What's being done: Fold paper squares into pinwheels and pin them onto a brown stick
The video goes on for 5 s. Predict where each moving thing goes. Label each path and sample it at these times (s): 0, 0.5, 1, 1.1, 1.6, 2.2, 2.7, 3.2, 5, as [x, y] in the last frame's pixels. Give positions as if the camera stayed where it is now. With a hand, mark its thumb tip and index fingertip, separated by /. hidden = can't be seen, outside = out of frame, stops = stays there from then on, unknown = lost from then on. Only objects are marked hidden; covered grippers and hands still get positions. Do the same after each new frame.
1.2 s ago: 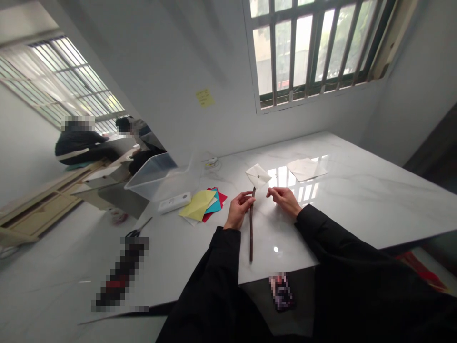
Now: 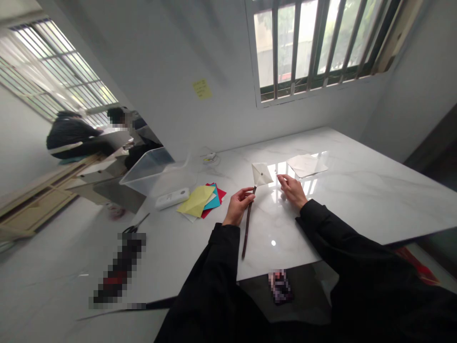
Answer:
brown stick: [248, 223] [249, 221] [250, 220] [250, 220] [249, 220] [248, 221] [249, 219] [250, 218] [251, 214]
right hand: [278, 176]/[276, 184] [279, 177]/[282, 193] [278, 179]/[280, 194] [278, 180]/[280, 194] [277, 180]/[279, 194] [282, 178]/[280, 185] [281, 179]/[279, 181] [279, 179]/[279, 182] [285, 172]/[284, 175]

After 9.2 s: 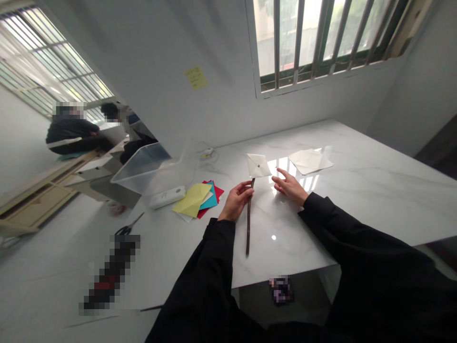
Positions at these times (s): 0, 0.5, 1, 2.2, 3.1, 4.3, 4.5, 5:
brown stick: [249, 216] [249, 216] [248, 217] [250, 210] [262, 215] [268, 230] [269, 231] [265, 232]
cream paper pinwheel: [259, 166] [258, 166] [263, 169] [248, 161] [242, 167] [246, 178] stops
small metal pin: [259, 166] [259, 166] [263, 169] [248, 161] [242, 167] [247, 178] stops
left hand: [255, 190]/[252, 183] [255, 191]/[253, 183] [257, 193]/[256, 185] [249, 187]/[247, 180] [240, 175]/[238, 176] [243, 175]/[246, 171] stops
right hand: [270, 177]/[270, 177] [273, 175]/[274, 171] [283, 182]/[281, 188] [256, 185]/[261, 194] [248, 208]/[256, 218] [258, 179]/[258, 183] [257, 182]/[257, 184] [257, 185]/[258, 186]

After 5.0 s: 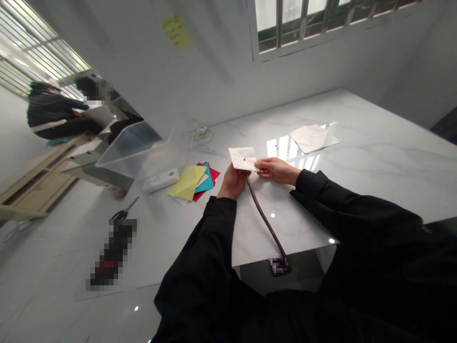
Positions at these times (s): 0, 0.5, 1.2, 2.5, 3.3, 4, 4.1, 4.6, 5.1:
cream paper pinwheel: [243, 159] [243, 160] [245, 159] [252, 152] [254, 153] [256, 154] stops
small metal pin: [244, 159] [245, 160] [246, 159] [253, 153] [257, 154] stops
left hand: [241, 155]/[243, 152] [243, 156]/[244, 154] [245, 159]/[244, 155] [255, 154]/[252, 153] [257, 152]/[255, 154] stops
right hand: [253, 165]/[254, 167] [253, 166]/[256, 166] [253, 165]/[257, 166] [261, 153]/[265, 156] [258, 158]/[258, 155] [258, 159]/[259, 157] [258, 159]/[259, 157] [256, 158]/[259, 158] [258, 155]/[261, 154]

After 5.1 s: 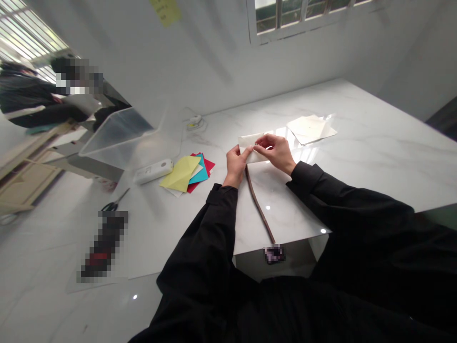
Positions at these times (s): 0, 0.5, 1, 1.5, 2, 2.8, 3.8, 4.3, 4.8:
cream paper pinwheel: [252, 147] [240, 144] [240, 142] [237, 137] [236, 140] [249, 142] [255, 139] [251, 139] [248, 140]
small metal pin: [254, 147] [265, 147] [268, 144] hidden hidden hidden hidden hidden hidden
left hand: [254, 145]/[251, 145] [239, 141]/[235, 144] [231, 141]/[232, 143] [242, 145]/[232, 142] [228, 142]/[228, 142] [245, 148]/[237, 141] [243, 152]/[234, 138] [243, 148]/[238, 141] [236, 145]/[232, 134]
right hand: [253, 146]/[256, 145] [266, 146]/[267, 146] [272, 145]/[268, 146] [277, 141]/[272, 143] [268, 141]/[265, 134] [259, 142]/[255, 131] [270, 128]/[271, 134] [262, 134]/[266, 137] [264, 147]/[267, 138]

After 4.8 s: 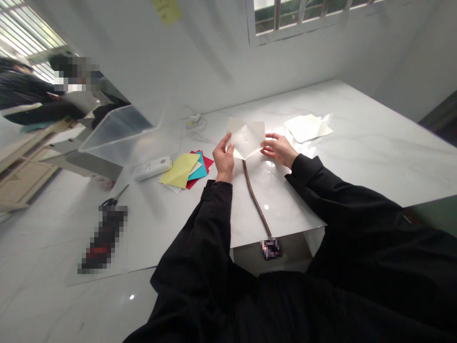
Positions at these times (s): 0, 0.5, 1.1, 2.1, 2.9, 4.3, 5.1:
cream paper pinwheel: [246, 138] [246, 138] [245, 140] [159, 127] [192, 166] [179, 172] [179, 172]
left hand: [234, 143]/[231, 132] [234, 144]/[230, 133] [232, 144]/[229, 133] [165, 144]/[158, 126] [196, 171]/[187, 164] [228, 146]/[229, 161] [223, 150]/[221, 165]
right hand: [262, 145]/[265, 136] [261, 143]/[257, 134] [258, 137]/[258, 130] [257, 141]/[256, 136] [259, 146]/[254, 142] [257, 149]/[252, 148] [296, 136]/[295, 132]

